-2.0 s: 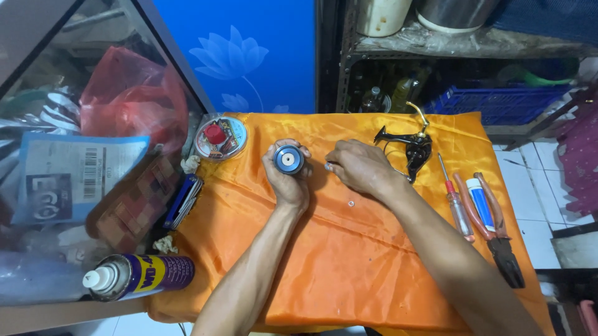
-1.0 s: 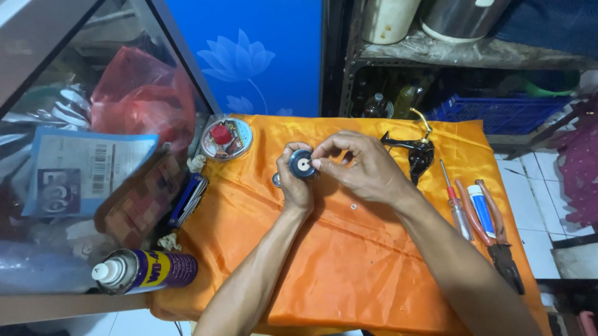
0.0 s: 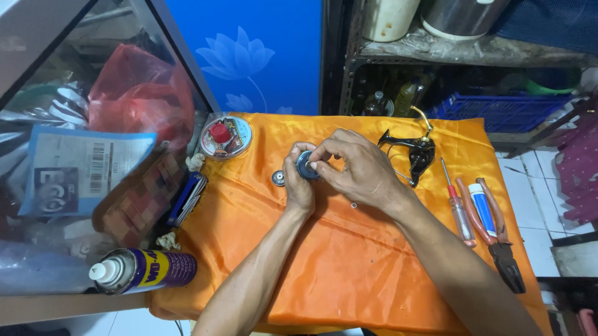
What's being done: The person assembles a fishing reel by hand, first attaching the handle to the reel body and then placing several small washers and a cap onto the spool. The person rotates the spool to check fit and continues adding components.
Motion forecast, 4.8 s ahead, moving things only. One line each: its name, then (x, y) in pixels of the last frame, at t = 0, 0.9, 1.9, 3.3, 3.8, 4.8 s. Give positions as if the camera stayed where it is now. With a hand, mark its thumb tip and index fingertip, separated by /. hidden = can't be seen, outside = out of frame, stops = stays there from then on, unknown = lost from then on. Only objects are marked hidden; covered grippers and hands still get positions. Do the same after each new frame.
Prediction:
dark blue fishing reel spool: (306, 165) (307, 166) (312, 153) (318, 163) (308, 159) (327, 165)
small metal washer: (309, 164) hidden (311, 149) hidden hidden hidden
left hand: (295, 149)/(316, 150) (294, 150)/(315, 154) (290, 140)/(318, 148) (316, 163)/(323, 146) (306, 160)/(313, 142) (308, 151)/(321, 142)
right hand: (318, 165)/(316, 162) (313, 167)/(310, 144) (406, 120)/(403, 98) (389, 152)/(385, 130) (387, 154)/(384, 133) (341, 170)/(330, 148)

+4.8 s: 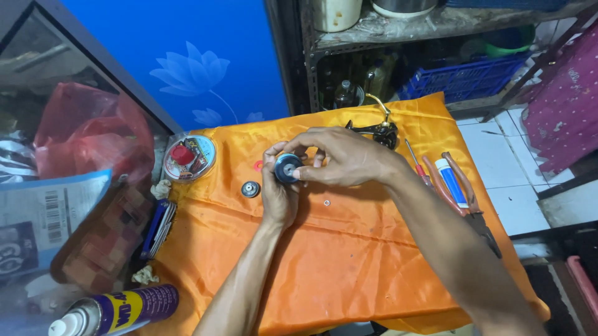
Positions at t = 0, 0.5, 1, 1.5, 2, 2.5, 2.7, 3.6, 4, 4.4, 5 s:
dark blue fishing reel spool: (288, 169) (293, 169) (293, 166) (272, 166) (265, 164) (265, 162) (265, 163) (275, 167) (276, 167) (286, 164) (290, 165)
small metal washer: hidden hidden hidden (271, 166) (264, 163) (264, 161) (264, 162) (274, 167) (276, 167) (286, 162) (289, 164)
left hand: (270, 158)/(281, 145) (273, 156)/(280, 138) (273, 153)/(290, 139) (248, 154)/(284, 147) (230, 161)/(273, 148) (235, 159)/(270, 145) (236, 160)/(269, 146) (248, 155)/(279, 149) (248, 154)/(280, 147) (263, 152)/(291, 154) (265, 149)/(300, 158)
right hand: (297, 173)/(284, 153) (293, 174)/(276, 159) (296, 166)/(277, 144) (319, 134)/(319, 127) (333, 152)/(328, 152) (326, 139)/(321, 133) (325, 138)/(319, 134) (309, 159)/(312, 157) (309, 158)/(314, 158) (288, 152)/(286, 149) (296, 151)/(288, 150)

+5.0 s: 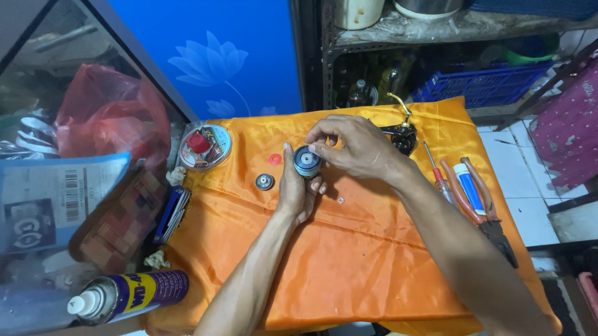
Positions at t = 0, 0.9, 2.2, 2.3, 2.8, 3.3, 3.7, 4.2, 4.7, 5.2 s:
dark blue fishing reel spool: (306, 161) (307, 164) (290, 161) (288, 161) (281, 161) (282, 162) (285, 157) (299, 155) (312, 154) (310, 153)
left hand: (283, 143)/(317, 153) (285, 147)/(315, 149) (267, 147)/(295, 145) (263, 148)/(290, 144) (253, 151)/(281, 144) (255, 151)/(281, 145) (265, 145)/(288, 135) (279, 147)/(299, 130) (296, 145)/(310, 124) (300, 149)/(304, 125)
right hand: (317, 146)/(309, 144) (318, 160)/(309, 161) (302, 170)/(299, 166) (301, 172)/(296, 166) (286, 176)/(283, 161) (284, 179)/(279, 163) (290, 162)/(278, 156) (296, 152)/(287, 145) (312, 150)/(308, 147) (316, 147)/(312, 146)

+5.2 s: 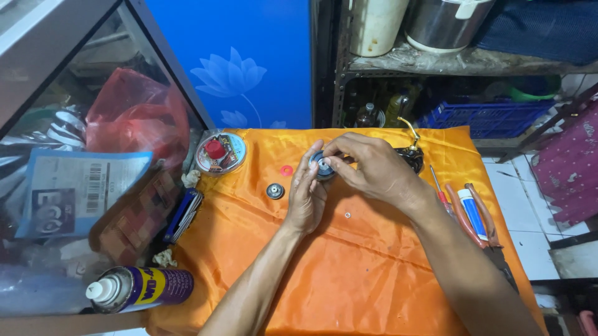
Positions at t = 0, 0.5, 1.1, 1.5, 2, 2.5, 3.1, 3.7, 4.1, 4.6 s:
dark blue fishing reel spool: (323, 166) (314, 166) (310, 167) (308, 165) (311, 167) (310, 167) (309, 167) (302, 166) stops
left hand: (315, 161)/(320, 140) (303, 167)/(300, 141) (302, 171)/(283, 144) (300, 169)/(282, 145) (298, 168)/(281, 144) (298, 168)/(281, 144) (299, 168)/(281, 143) (290, 168)/(275, 146) (292, 168)/(274, 147) (291, 169)/(294, 146)
right hand: (331, 161)/(327, 159) (324, 170)/(319, 158) (316, 174)/(316, 165) (317, 175)/(321, 174) (320, 165)/(314, 162) (320, 167)/(316, 163) (322, 166)/(317, 164) (318, 176)/(307, 169) (311, 180)/(305, 171) (304, 180)/(299, 168)

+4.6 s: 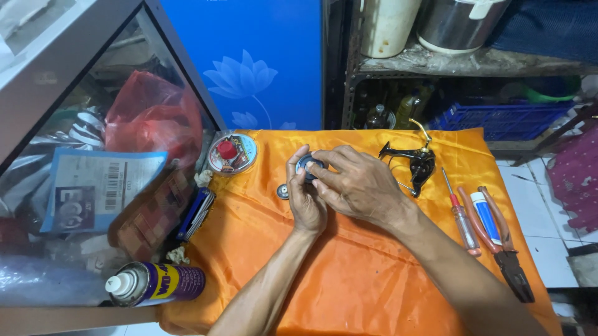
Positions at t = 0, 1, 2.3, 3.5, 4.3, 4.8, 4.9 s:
dark blue fishing reel spool: (309, 169) (325, 170) (310, 164) (317, 168) (315, 163) (325, 158) (325, 158)
left hand: (301, 169)/(304, 147) (321, 167)/(331, 147) (310, 169)/(308, 146) (312, 174)/(318, 146) (309, 167)/(313, 144) (319, 164)/(326, 140) (319, 164)/(325, 138)
right hand: (315, 181)/(310, 169) (333, 186)/(324, 167) (323, 179)/(309, 165) (319, 183)/(321, 172) (317, 179)/(325, 151) (326, 175)/(328, 140) (328, 176)/(328, 140)

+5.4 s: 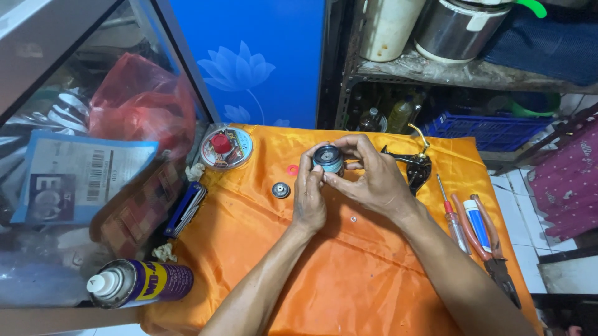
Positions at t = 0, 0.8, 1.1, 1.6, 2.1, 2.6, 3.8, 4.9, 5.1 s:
dark blue fishing reel spool: (328, 159) (328, 161) (325, 159) (324, 166) (325, 171) (318, 167) (326, 172) stops
left hand: (321, 165)/(329, 138) (318, 169)/(326, 140) (325, 172)/(318, 139) (332, 184)/(328, 143) (332, 186)/(326, 153) (325, 183)/(318, 151) (334, 184)/(324, 152) (336, 178)/(322, 140) (342, 178)/(325, 143)
right hand: (328, 177)/(336, 144) (328, 179)/(334, 148) (332, 178)/(336, 149) (333, 182)/(330, 167) (335, 186)/(333, 175) (330, 183)/(328, 167) (341, 186)/(335, 176) (341, 183)/(332, 150) (345, 182)/(331, 149)

